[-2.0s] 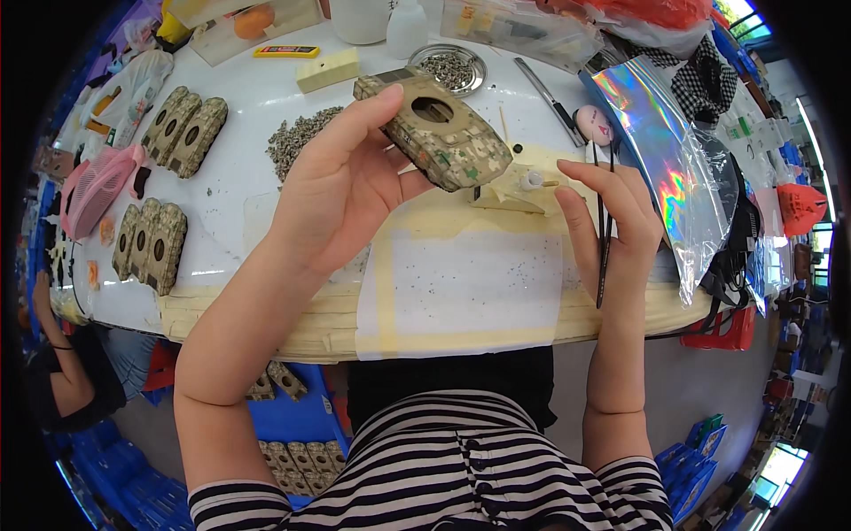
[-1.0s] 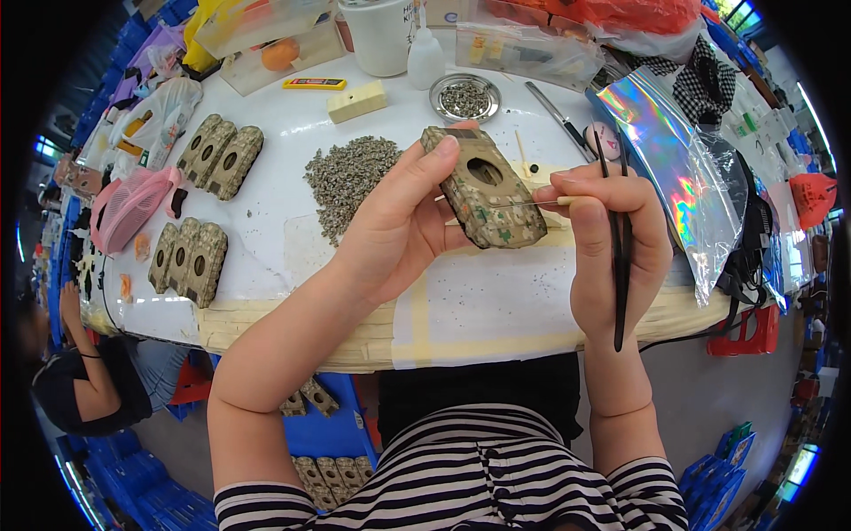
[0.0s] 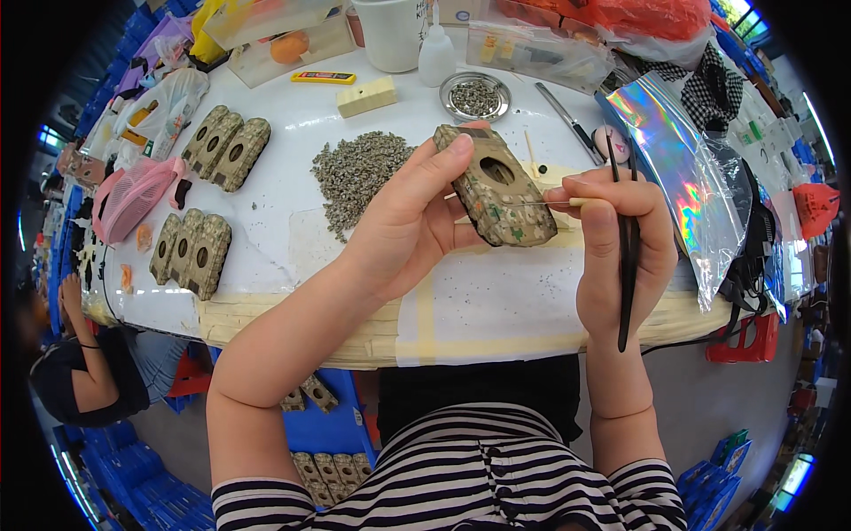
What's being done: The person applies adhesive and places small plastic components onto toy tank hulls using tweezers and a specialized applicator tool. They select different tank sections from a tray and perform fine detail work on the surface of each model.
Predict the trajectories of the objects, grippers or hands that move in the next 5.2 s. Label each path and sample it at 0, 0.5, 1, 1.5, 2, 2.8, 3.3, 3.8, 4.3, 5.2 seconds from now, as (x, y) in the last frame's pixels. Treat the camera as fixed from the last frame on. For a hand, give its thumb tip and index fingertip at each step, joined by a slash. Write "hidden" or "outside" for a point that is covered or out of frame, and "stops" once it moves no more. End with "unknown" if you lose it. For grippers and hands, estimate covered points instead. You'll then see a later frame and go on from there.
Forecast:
camouflage toy tank hull: (496, 185) (477, 164) (472, 156) (475, 155) (478, 155) (481, 154) (475, 159) (475, 171) stops
black tweezers: (626, 243) (620, 233) (572, 313) (568, 266) (558, 261) (559, 258) (650, 251) (624, 195) (617, 201) (617, 204)
left hand: (461, 134)/(489, 132) (426, 121)/(471, 117) (423, 116)/(465, 117) unknown
right hand: (585, 201)/(585, 191) (589, 191)/(602, 187) (541, 310)/(565, 257) (517, 286)/(515, 278) (509, 276)/(512, 272) (510, 274)/(512, 274) (627, 245)/(622, 240) (570, 181)/(565, 177) (545, 192)/(547, 180) (544, 196)/(548, 182)

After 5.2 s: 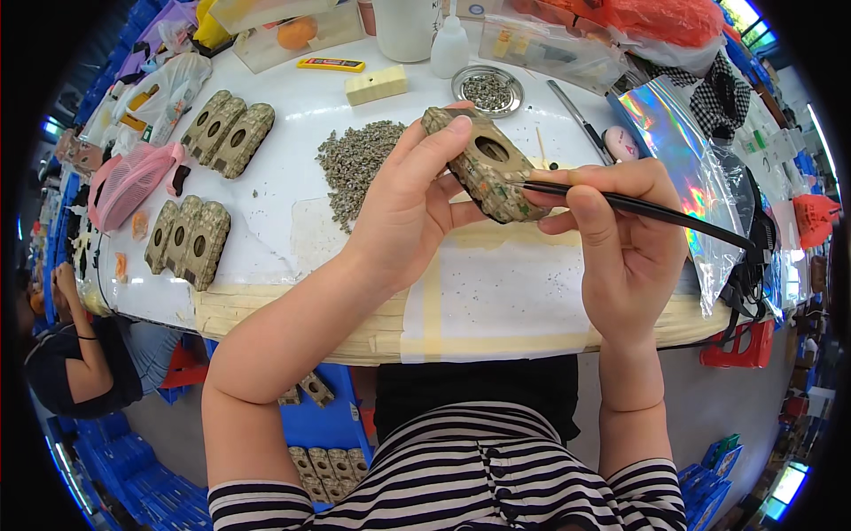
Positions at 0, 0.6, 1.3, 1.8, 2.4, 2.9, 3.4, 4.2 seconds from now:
camouflage toy tank hull: (488, 165) (488, 164) (495, 173) (498, 178) (498, 179) (485, 168) (481, 173) (477, 170)
black tweezers: (634, 206) (639, 242) (674, 248) (635, 227) (652, 226) (623, 240) (646, 274) (644, 270)
wood-handled needle glue applicator: (584, 198) (584, 198) (619, 199) (573, 184) (597, 183) (582, 195) (574, 198) (574, 198)
left hand: (460, 119)/(479, 116) (455, 113)/(479, 115) (458, 118)/(487, 120) (460, 122)/(493, 124) (461, 123)/(493, 124) (443, 116)/(487, 117) (427, 119)/(478, 117) (425, 117)/(473, 116)
right hand: (563, 193)/(567, 179) (610, 191)/(616, 181) (623, 199)/(632, 182) (584, 179)/(583, 174) (617, 172)/(607, 171) (597, 196)/(612, 187) (617, 266)/(611, 255) (612, 261)/(611, 260)

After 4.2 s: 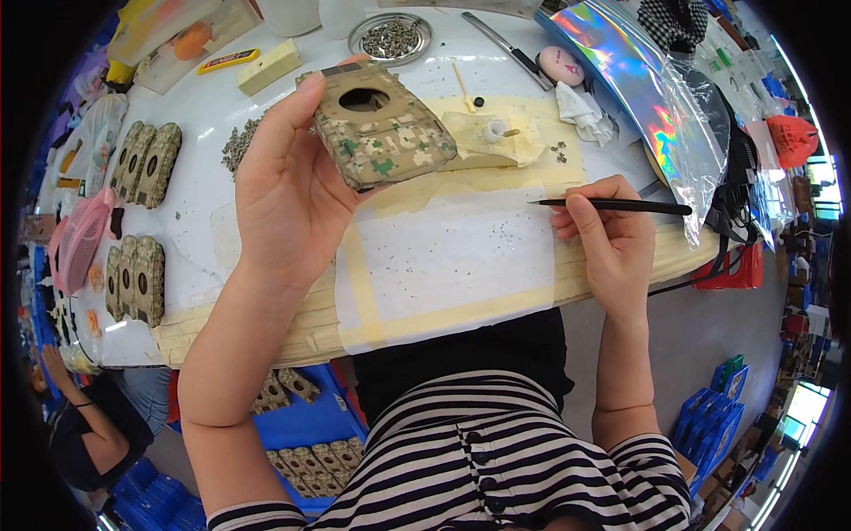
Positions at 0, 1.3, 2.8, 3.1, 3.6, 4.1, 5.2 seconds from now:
black tweezers: (612, 204) (576, 80) (558, 84) (556, 82) (555, 83) (554, 83) (531, 214)
left hand: (296, 86)/(363, 68) (316, 76)/(397, 68) stops
right hand: (571, 198)/(570, 198) (468, 99)/(467, 88) (449, 107)/(453, 92) (450, 107)/(453, 93) (451, 106)/(455, 92) (451, 107)/(454, 93) (415, 192)/(427, 147)

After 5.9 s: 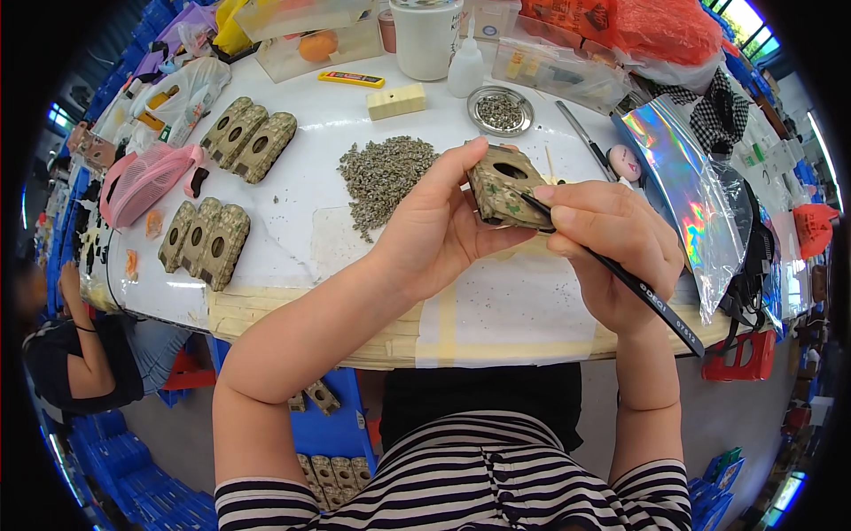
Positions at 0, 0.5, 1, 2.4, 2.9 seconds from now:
camouflage toy tank hull: (511, 185) (511, 187) (516, 190) (495, 182) (484, 179)
black tweezers: (613, 268) (610, 273) (626, 272) (683, 388) (641, 262)
left hand: (473, 136)/(516, 158) (473, 140)/(518, 161) (477, 143)/(522, 160) (458, 133)/(509, 144) (452, 135)/(499, 143)
right hand: (540, 241)/(563, 213) (538, 244)/(561, 222) (557, 255)/(582, 219) (762, 402)/(661, 406) (612, 229)/(620, 216)

